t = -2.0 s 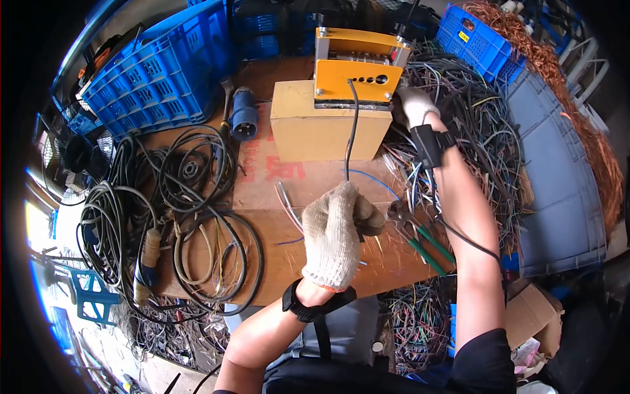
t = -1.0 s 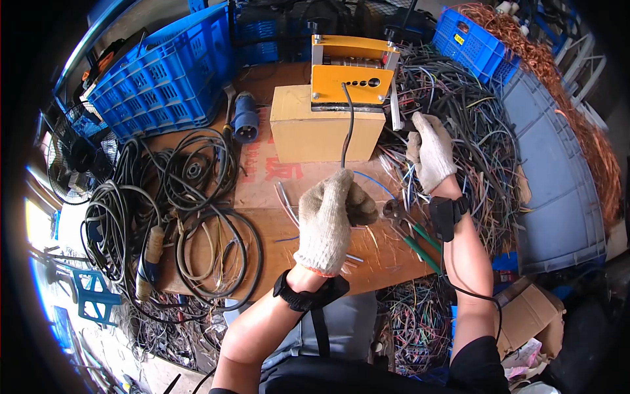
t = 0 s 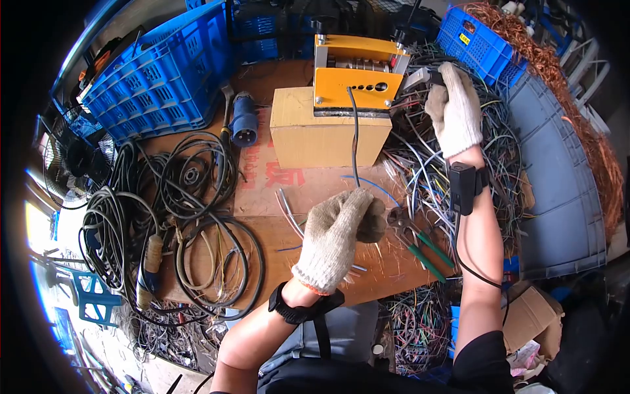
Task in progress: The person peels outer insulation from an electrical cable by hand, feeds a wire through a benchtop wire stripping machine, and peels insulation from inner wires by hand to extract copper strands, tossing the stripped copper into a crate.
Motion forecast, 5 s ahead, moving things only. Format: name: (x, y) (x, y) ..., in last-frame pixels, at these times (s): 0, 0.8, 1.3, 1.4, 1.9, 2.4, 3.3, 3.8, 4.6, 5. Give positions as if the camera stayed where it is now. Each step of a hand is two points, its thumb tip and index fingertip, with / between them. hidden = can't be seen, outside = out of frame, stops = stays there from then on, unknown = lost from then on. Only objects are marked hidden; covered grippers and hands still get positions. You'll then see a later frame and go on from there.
short black insulated wire: (354, 150) (353, 148) (355, 146) (353, 144) (353, 139) (353, 136) (356, 130) stops
wire stripping machine crank handle: (425, 76) (416, 60) (413, 55) hidden hidden hidden (403, 124) (415, 116) (420, 107) (420, 109)
left hand: (361, 195)/(377, 211) (360, 187)/(378, 197) (365, 184)/(381, 194) (362, 183)/(379, 192) (363, 172)/(378, 184) (363, 168)/(376, 178) (369, 153)/(377, 168) (371, 147)/(379, 164) (377, 151)/(385, 167) (376, 152)/(384, 167)
right hand: (446, 66)/(442, 75) (421, 38)/(421, 49) (418, 36)/(416, 47) (409, 40)/(408, 49) (398, 59)/(396, 69) (397, 95)/(398, 105) (417, 117)/(416, 132) (431, 101)/(437, 115) (435, 90)/(436, 101) (434, 92)/(436, 102)

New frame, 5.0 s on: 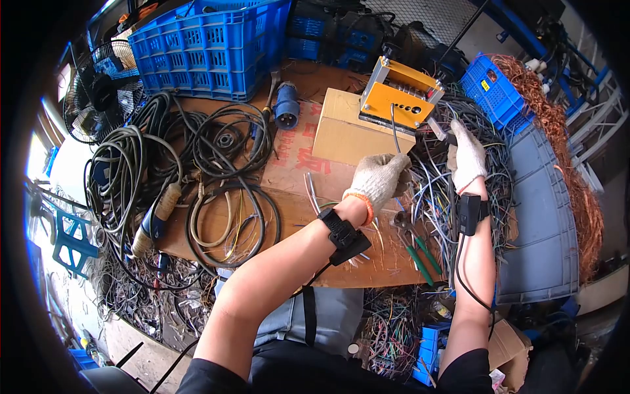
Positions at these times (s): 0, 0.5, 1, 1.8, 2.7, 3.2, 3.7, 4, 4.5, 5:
short black insulated wire: (395, 136) (395, 137) (397, 139) (396, 136) (397, 136) (396, 135) (401, 131) (400, 131) (400, 131) (397, 117)
wire stripping machine crank handle: (441, 134) (439, 135) (439, 136) (438, 137) (437, 139) (439, 136) (449, 111) (449, 112) (449, 112) (449, 89)
left hand: (405, 157)/(407, 171) (403, 160)/(405, 173) (398, 166)/(400, 175) (400, 151)/(404, 160) (403, 152)/(405, 163) (403, 151)/(405, 162) (407, 145)/(408, 157) (406, 146)/(407, 158) (405, 149)/(407, 159) (412, 160)/(414, 175)
right hand: (455, 124)/(454, 132) (454, 126)/(452, 136) (455, 127)/(450, 135) (455, 128)/(449, 138) (451, 132)/(447, 140) (455, 127)/(452, 135) (465, 99)/(462, 107) (461, 102)/(459, 106) (463, 101)/(458, 108) (454, 72)/(453, 86)

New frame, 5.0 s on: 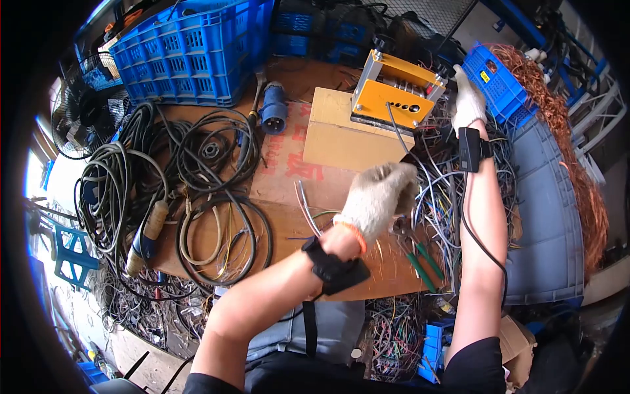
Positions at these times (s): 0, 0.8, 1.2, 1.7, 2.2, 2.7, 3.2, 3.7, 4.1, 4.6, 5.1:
short black insulated wire: (400, 136) (400, 136) hidden hidden hidden hidden hidden hidden (316, 42) (255, 170) (334, 268)
wire stripping machine crank handle: (450, 84) (433, 126) (424, 147) (453, 107) (458, 114) (465, 121) (460, 118) (441, 121) (421, 141) hidden hidden
left hand: (412, 169)/(413, 184) (403, 284)/(406, 289) (378, 312)/(382, 315) (322, 246)/(323, 247) (322, 67)/(324, 66) (334, 85)/(366, 79) (373, 83)/(375, 82) (354, 76)/(353, 74) (301, 36)/(299, 36) (227, 193)/(233, 193) (327, 288)/(344, 277)
right hand: (455, 65)/(454, 80) (421, 112)/(419, 117) (439, 138)/(433, 146) (467, 94)/(464, 99) (470, 98)/(465, 113) (474, 100)/(468, 115) (475, 94)/(466, 103) (425, 98)/(422, 98) (424, 129)/(423, 140) (372, 259)/(370, 255) (322, 302)/(326, 292)

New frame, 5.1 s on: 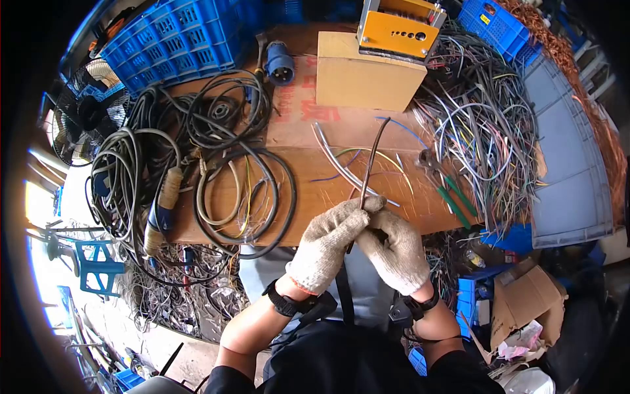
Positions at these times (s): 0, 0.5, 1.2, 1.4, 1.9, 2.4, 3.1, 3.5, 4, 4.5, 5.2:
short black insulated wire: (366, 179) (350, 211) (334, 193) (332, 192) (347, 196) (354, 200) (357, 200) (348, 205) (368, 198) stops
left hand: (360, 215)/(376, 206) (346, 210)/(353, 204) (330, 196)/(335, 186) (337, 211)/(337, 189) (354, 233)/(348, 193) (356, 234)/(351, 195) (354, 224)/(357, 198) (333, 201)/(343, 200) (329, 207)/(328, 209) (237, 226)/(313, 228) (280, 206)/(332, 219)
right hand: (356, 236)/(359, 225) (357, 248)/(357, 249) (352, 240)/(355, 239) (351, 240)/(354, 237) (362, 215)/(362, 211) (357, 214)/(356, 216) (362, 212)/(359, 214) (359, 230)/(363, 228) (372, 222)/(373, 223) stops

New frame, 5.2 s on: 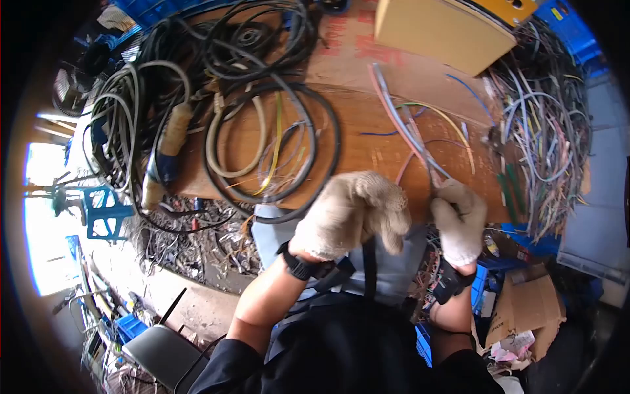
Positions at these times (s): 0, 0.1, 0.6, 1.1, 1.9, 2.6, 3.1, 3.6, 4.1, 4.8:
short black insulated wire: (428, 169) (426, 171) (416, 171) (413, 176) (425, 175) (422, 175) (418, 175) (415, 173) stops
left hand: (331, 172)/(399, 198) (415, 193)/(414, 188) (411, 185)/(415, 188) (413, 195)/(412, 200) (275, 185)/(317, 214) (288, 205)/(321, 238) (361, 174)/(365, 199) (383, 190)/(372, 198) (351, 194)/(357, 206) (349, 178)/(359, 192)
right hand: (432, 203)/(435, 204) (430, 203)/(433, 206) (419, 212)/(427, 210) (418, 219)/(428, 215) (426, 214)/(433, 214) (428, 213)/(430, 212) (423, 212)/(430, 212) stops

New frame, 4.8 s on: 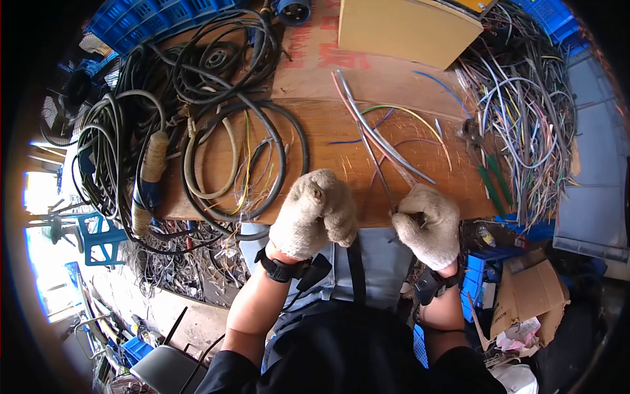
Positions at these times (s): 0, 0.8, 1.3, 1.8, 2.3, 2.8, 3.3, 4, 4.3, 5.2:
short black insulated wire: (380, 175) (385, 178) (384, 183) (383, 180) (380, 184) (383, 187) (384, 188) (379, 183) (365, 183) (358, 180)
left hand: (308, 193)/(324, 205) (381, 191)/(387, 200) (382, 186)/(385, 197) (383, 185)/(385, 196) (388, 184)/(384, 197) (391, 187)/(383, 199) (386, 185)/(385, 196) (375, 175)/(380, 186) (341, 161)/(357, 164) (342, 165)/(356, 166)
right hand: (392, 216)/(400, 214) (392, 217)/(400, 210) (394, 216)/(398, 210) (392, 216)/(396, 210) (391, 218)/(395, 213) (387, 222)/(393, 214) (394, 215)/(399, 216) (394, 214)/(394, 210) (424, 198)/(410, 204) (422, 172)/(420, 174)

